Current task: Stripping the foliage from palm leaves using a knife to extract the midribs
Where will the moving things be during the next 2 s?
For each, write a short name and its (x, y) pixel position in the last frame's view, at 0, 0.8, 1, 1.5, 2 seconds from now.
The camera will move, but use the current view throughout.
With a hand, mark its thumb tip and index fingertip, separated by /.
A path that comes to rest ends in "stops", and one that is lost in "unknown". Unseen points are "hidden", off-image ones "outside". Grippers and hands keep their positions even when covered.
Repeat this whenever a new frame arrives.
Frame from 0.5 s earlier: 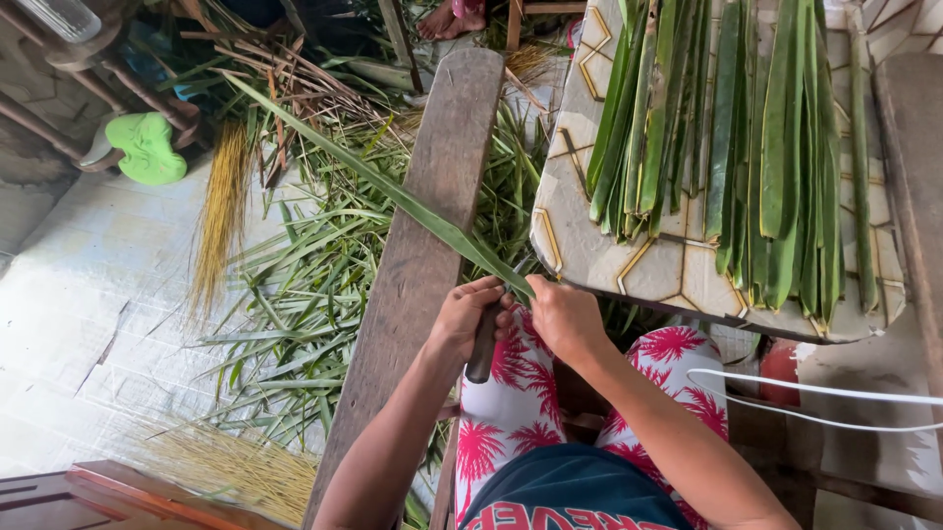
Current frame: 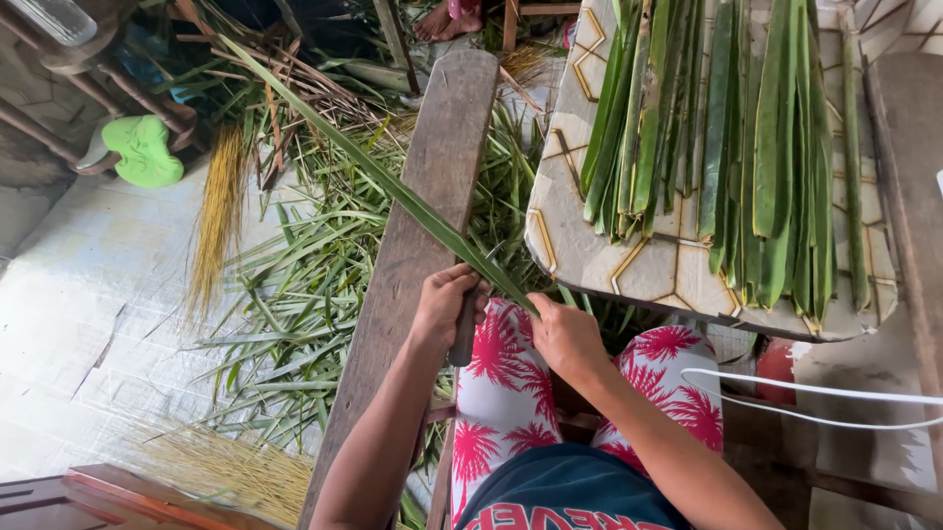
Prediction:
long green palm leaf: (386, 180) (396, 191) (416, 188) (448, 207) (490, 249)
dark-handled knife: (470, 303) (434, 263) (441, 254) (442, 241) (433, 226)
left hand: (479, 277)/(487, 271) (434, 240)/(443, 232) (441, 232)/(452, 227) (445, 218)/(459, 213) (432, 203)/(447, 195)
right hand: (534, 319)/(529, 303) (547, 353)/(543, 341) (562, 369)/(560, 352) (611, 417)/(608, 391) (664, 467)/(659, 437)

